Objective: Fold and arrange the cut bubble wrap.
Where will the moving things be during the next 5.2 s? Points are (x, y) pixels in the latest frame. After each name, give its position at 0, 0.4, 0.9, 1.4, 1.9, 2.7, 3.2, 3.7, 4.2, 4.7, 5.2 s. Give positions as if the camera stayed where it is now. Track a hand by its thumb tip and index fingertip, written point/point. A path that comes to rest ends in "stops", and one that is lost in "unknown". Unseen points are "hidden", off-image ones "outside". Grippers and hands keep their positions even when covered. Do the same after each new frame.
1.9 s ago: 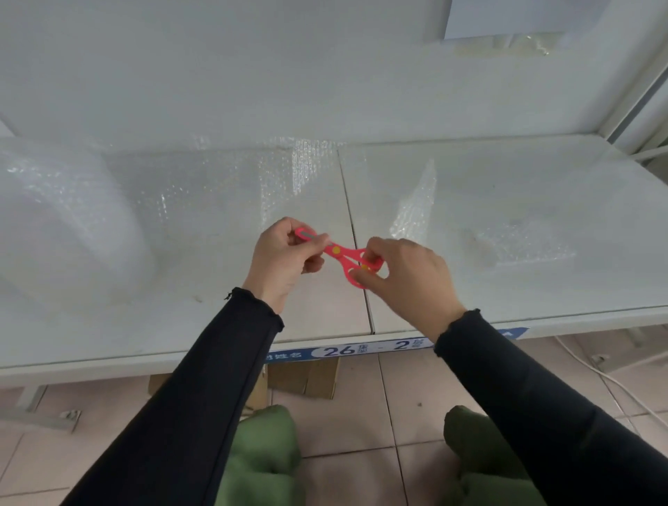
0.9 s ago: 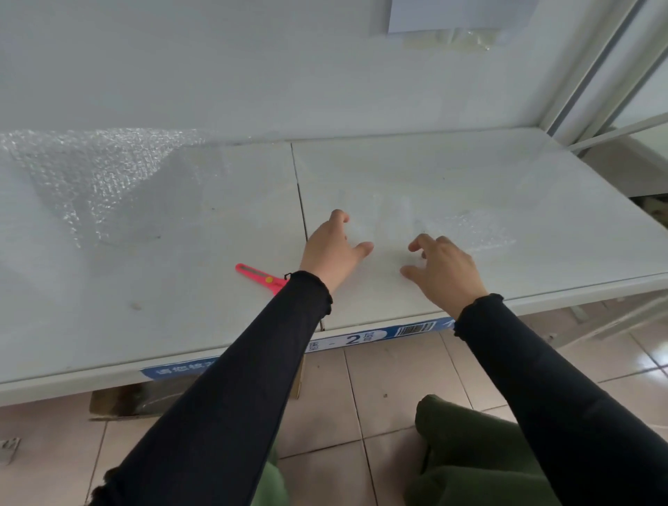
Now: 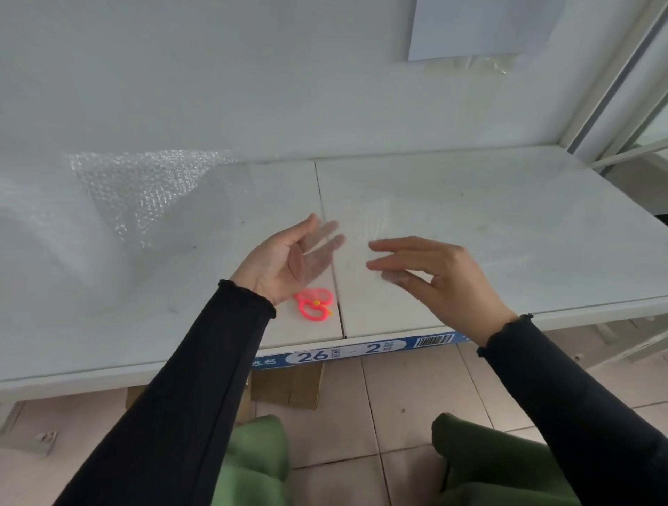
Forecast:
cut piece of bubble wrap: (355, 245) (346, 246) (385, 248) (396, 236) (406, 241) (501, 220) (504, 237) (500, 243) (498, 246) (487, 246) (480, 245)
left hand: (320, 219)/(326, 224) (325, 230)/(335, 215) (361, 242)/(375, 223) (372, 248)/(366, 228) (383, 257)/(359, 190) (477, 224)/(474, 191) (478, 247)/(475, 224) (479, 256)/(472, 229) (477, 254)/(466, 226) (464, 256)/(454, 230) (426, 249)/(431, 227)
right hand: (387, 269)/(372, 265) (382, 275)/(375, 270) (413, 226)/(424, 229) (429, 213)/(445, 222) (439, 216)/(457, 196) (535, 218)/(525, 198) (539, 231)/(525, 222) (534, 248)/(520, 238) (533, 254)/(519, 243) (524, 254)/(509, 242) (529, 247)/(513, 234)

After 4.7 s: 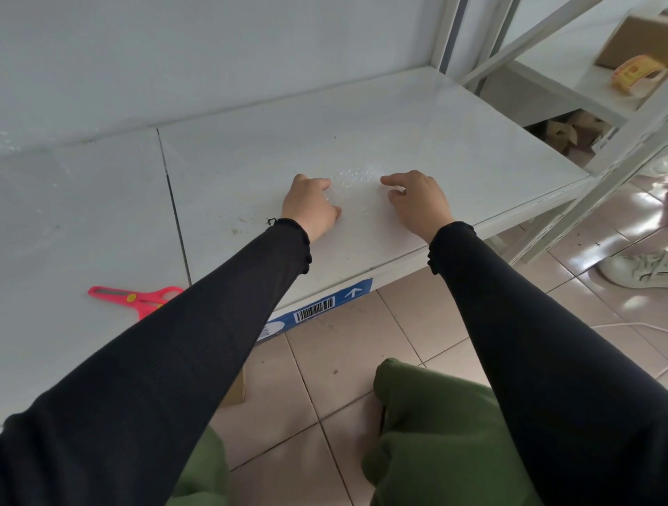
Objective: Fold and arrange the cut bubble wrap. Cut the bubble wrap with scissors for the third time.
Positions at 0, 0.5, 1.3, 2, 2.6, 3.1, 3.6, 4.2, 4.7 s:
pink scissors: (136, 298) (136, 298) (136, 298) (136, 298) (136, 298) (137, 302) (144, 285) (214, 203) (218, 201)
left hand: (337, 207)/(325, 179) (291, 209)/(295, 181) (93, 275)/(97, 254) outside (21, 290)/(29, 267) (114, 299)/(115, 288) (130, 286)/(138, 304) (123, 262)/(115, 259) (123, 268)/(118, 266)
right hand: (398, 190)/(385, 179) (398, 181)/(384, 170) (187, 241)/(184, 231) (103, 204)/(97, 185) (179, 225)/(166, 219) (151, 298)/(161, 283) (159, 283)/(162, 272) (229, 221)/(240, 198) (235, 217)/(242, 194)

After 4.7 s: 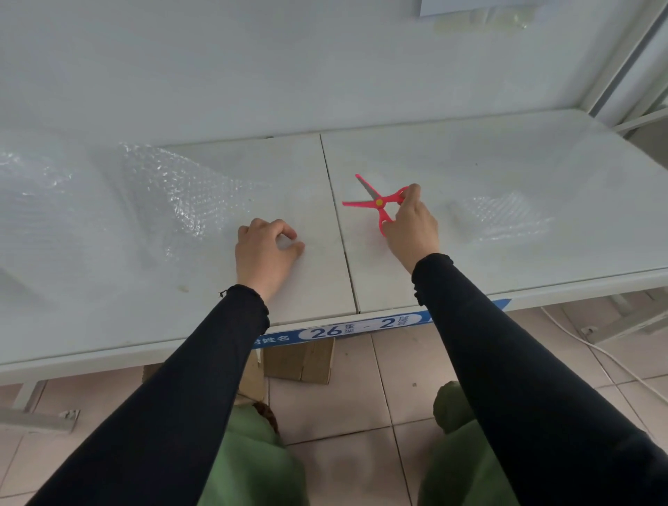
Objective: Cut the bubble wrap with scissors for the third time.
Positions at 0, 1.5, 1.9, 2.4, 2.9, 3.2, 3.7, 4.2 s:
pink scissors: (379, 202) (389, 216) (375, 219) (370, 223) (374, 207) (376, 204) (371, 206) (367, 206)
roll of bubble wrap: (68, 214) (107, 212) (106, 217) (107, 217) (116, 216) (120, 217) (116, 215) (113, 217)
left hand: (301, 241)/(295, 238) (321, 169)/(338, 159) (317, 167)/(339, 151) (326, 167)/(340, 151) (345, 162)/(355, 139) (345, 160)/(403, 145) (341, 161)/(399, 155) (335, 162)/(372, 138)
right hand: (389, 219)/(400, 200) (386, 242)/(379, 260) (378, 234)/(372, 270) (373, 243)/(364, 276) (378, 215)/(362, 254) (384, 204)/(365, 252) (375, 215)/(364, 253) (368, 219)/(364, 250)

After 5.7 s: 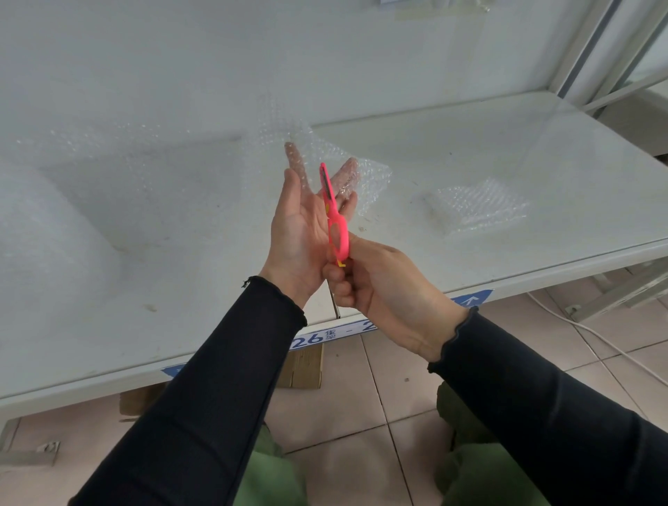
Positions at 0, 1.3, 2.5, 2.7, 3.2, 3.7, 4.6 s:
pink scissors: (334, 214) (353, 180) (386, 154) (394, 146) (394, 146) (353, 164) (254, 268)
roll of bubble wrap: (63, 240) (54, 237) (56, 234) (55, 234) (50, 247) stops
cut piece of bubble wrap: hidden hidden hidden hidden (359, 196) (408, 200) (408, 200)
left hand: (295, 163)/(312, 130) (328, 189)/(351, 164) (349, 214)/(351, 184) (351, 220)/(352, 189) (326, 214)/(325, 194) (279, 224)/(288, 253) (258, 242)/(243, 225)
right hand: (334, 234)/(334, 256) (349, 191)/(344, 221) (383, 158)/(381, 189) (393, 144)/(389, 182) (393, 146)/(387, 178) (353, 189)/(353, 211) (308, 261)/(302, 257)

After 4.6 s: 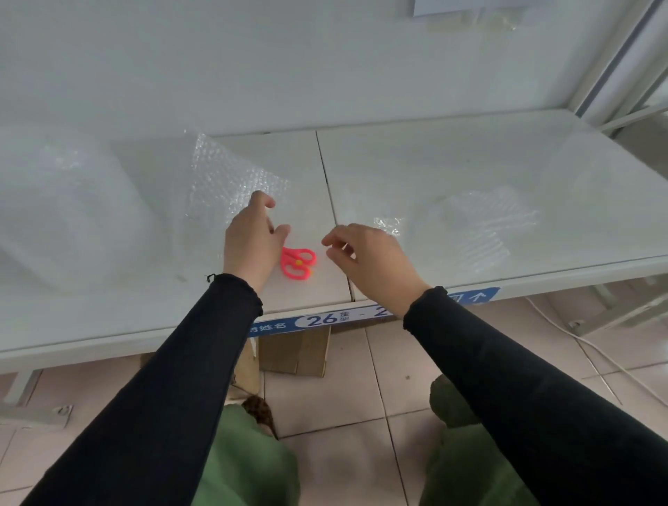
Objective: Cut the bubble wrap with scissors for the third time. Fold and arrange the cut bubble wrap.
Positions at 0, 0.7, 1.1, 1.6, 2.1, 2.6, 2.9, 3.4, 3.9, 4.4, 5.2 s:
cut piece of bubble wrap: (438, 240) (443, 233) (416, 252) (374, 214) (409, 191) (427, 191) (434, 193) (499, 188) (518, 188) (505, 204) (498, 208)
left hand: (284, 225)/(272, 209) (394, 237)/(383, 202) (364, 200)/(390, 211) (351, 197)/(363, 179) (386, 207)/(404, 199) (399, 216)/(388, 193) (399, 213)/(385, 149) (471, 205)/(473, 169) (489, 208)/(489, 181) (473, 220)/(478, 193) (457, 222)/(465, 206)
right hand: (331, 244)/(325, 241) (474, 241)/(483, 241) (451, 202)/(455, 194) (423, 230)/(411, 205) (462, 180)/(470, 191) (477, 182)/(489, 187) (482, 189)/(471, 169) (536, 186)/(528, 162) (558, 189)/(542, 175) (542, 208)/(525, 198) (522, 212)/(518, 205)

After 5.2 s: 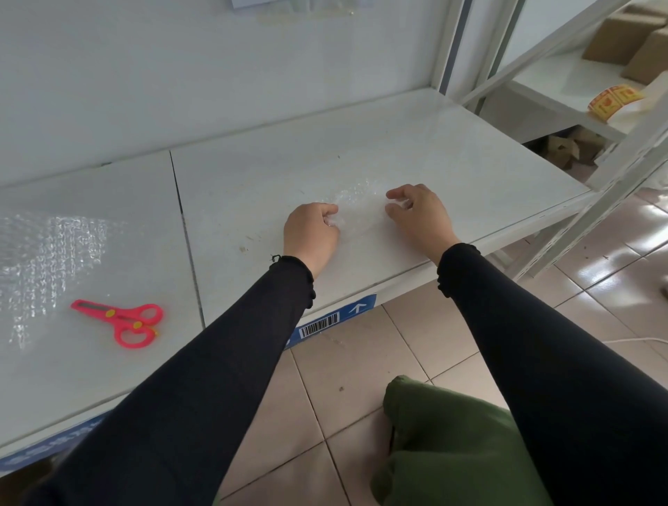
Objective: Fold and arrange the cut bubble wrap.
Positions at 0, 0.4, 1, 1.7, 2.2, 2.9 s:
cut piece of bubble wrap: (361, 207) (364, 210) (364, 210) (363, 209) (340, 176) (285, 121)
stack of folded bubble wrap: (362, 212) (362, 212) (362, 212) (363, 210) (337, 174) (282, 121)
left hand: (326, 230)/(334, 209) (349, 215)/(358, 206) (362, 223)/(347, 194) (350, 214)/(316, 189) (324, 188)/(317, 171) (265, 123)/(262, 106)
right hand: (391, 205)/(388, 196) (385, 208)/(372, 188) (369, 219)/(371, 191) (386, 201)/(414, 191) (363, 183)/(370, 176) (312, 120)/(303, 111)

